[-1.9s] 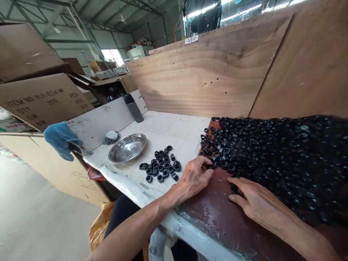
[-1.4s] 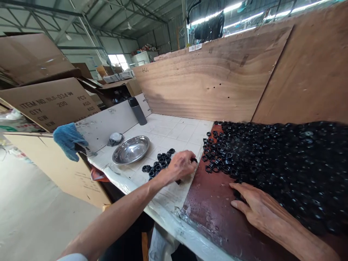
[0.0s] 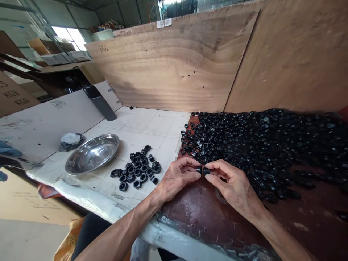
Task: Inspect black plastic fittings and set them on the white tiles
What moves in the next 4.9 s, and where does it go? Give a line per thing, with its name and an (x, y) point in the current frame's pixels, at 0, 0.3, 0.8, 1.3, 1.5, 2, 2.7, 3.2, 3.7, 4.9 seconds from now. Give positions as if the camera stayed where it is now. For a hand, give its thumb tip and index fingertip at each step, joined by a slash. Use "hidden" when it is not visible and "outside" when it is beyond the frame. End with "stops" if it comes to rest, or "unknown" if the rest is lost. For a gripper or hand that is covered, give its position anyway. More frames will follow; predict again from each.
left hand: (203, 176)/(201, 167) (205, 178)/(203, 168) (205, 178)/(204, 171) (207, 178)/(202, 170) (207, 178)/(202, 170) (207, 180)/(206, 173) (208, 178)/(203, 171) stops

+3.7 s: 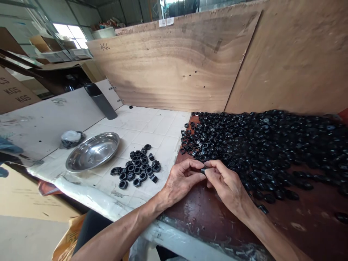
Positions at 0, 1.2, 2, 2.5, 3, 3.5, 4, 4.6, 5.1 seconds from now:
black plastic ring fitting: (204, 170) (202, 171) (205, 178) (180, 176) (160, 174) stops
black plastic ring fitting: hidden hidden hidden (196, 164) (193, 172) (195, 165) (196, 171) (202, 172) (203, 171)
left hand: (206, 176)/(202, 169) (207, 176)/(202, 169) (200, 183)/(209, 180) (167, 170)/(170, 170) (195, 175)/(198, 169) (196, 168)/(198, 163) (198, 176)/(200, 166) (201, 178)/(202, 168) (203, 180)/(203, 172)
right hand: (208, 169)/(205, 173) (207, 171)/(206, 172) (204, 174)/(208, 184) (218, 181)/(218, 181) (211, 178)/(210, 183) (206, 180)/(203, 181) (206, 174)/(206, 169) (205, 174)/(205, 170) (207, 172)/(209, 179)

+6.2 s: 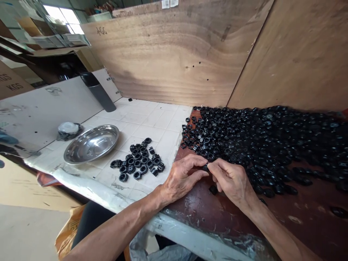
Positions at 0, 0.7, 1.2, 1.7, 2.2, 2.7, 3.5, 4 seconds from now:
black plastic ring fitting: (206, 167) (205, 164) (204, 165) (176, 168) (153, 171) stops
small black plastic fitting: (213, 190) (213, 190) (213, 190) (213, 190) (215, 180) (219, 177) hidden hidden
left hand: (206, 175)/(207, 166) (206, 170)/(205, 162) (207, 171)/(206, 163) (185, 173)/(190, 172) (193, 162)/(197, 157) (201, 168)/(207, 156) (210, 166)/(208, 154) (205, 166)/(205, 156)
right hand: (210, 164)/(215, 180) (214, 164)/(214, 177) (209, 167)/(209, 166) (213, 182)/(217, 179) (219, 182)/(211, 184) (218, 179)/(217, 180) (218, 173)/(218, 175) (217, 162)/(215, 158)

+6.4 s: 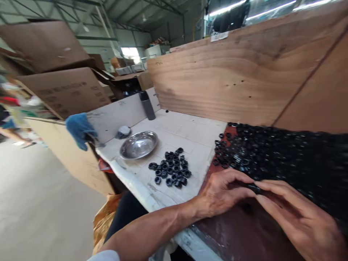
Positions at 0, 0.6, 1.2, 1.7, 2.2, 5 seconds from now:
black plastic ring fitting: (254, 188) (260, 189) (254, 187) (246, 185) (243, 186) (237, 165)
black plastic cap: (246, 208) (246, 208) (246, 208) (246, 208) hidden outside
left hand: (261, 197)/(255, 183) (259, 197)/(259, 187) (252, 189)/(252, 181) (245, 187)/(246, 181) (243, 187)/(245, 182) (238, 170)/(236, 164)

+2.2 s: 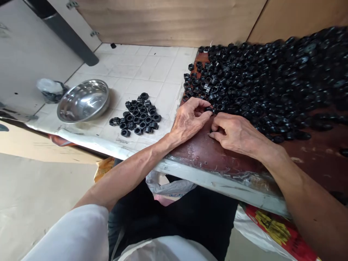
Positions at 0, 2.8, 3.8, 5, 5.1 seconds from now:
black plastic ring fitting: (209, 110) (201, 83) (218, 100) (211, 101) (211, 101)
left hand: (208, 112)/(211, 106) (201, 87)/(200, 84) (222, 105)/(219, 99) unknown
right hand: (212, 133)/(217, 133) (193, 175)/(184, 168) (222, 105)/(224, 99) unknown

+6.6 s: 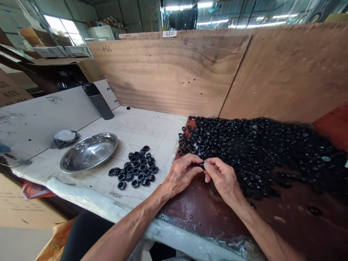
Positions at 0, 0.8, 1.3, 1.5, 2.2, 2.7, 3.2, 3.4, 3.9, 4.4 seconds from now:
black plastic cap: hidden (207, 181) (207, 169) (205, 167) hidden hidden hidden hidden hidden hidden
left hand: (202, 169)/(204, 164) (191, 167)/(192, 167) (196, 172)/(200, 166) (197, 172)/(201, 164) (200, 172)/(201, 165) (203, 173)/(205, 167) (201, 167)/(201, 163) (201, 166)/(200, 162) (200, 171)/(203, 166) (165, 164)/(166, 168)
right hand: (205, 163)/(204, 168) (207, 185)/(206, 184) (207, 171)/(200, 163) (204, 169)/(203, 164) (205, 167)/(204, 166) (207, 164)/(205, 170) (205, 168)/(204, 173) (204, 169)/(205, 175) (203, 167)/(203, 171) (205, 173)/(202, 167)

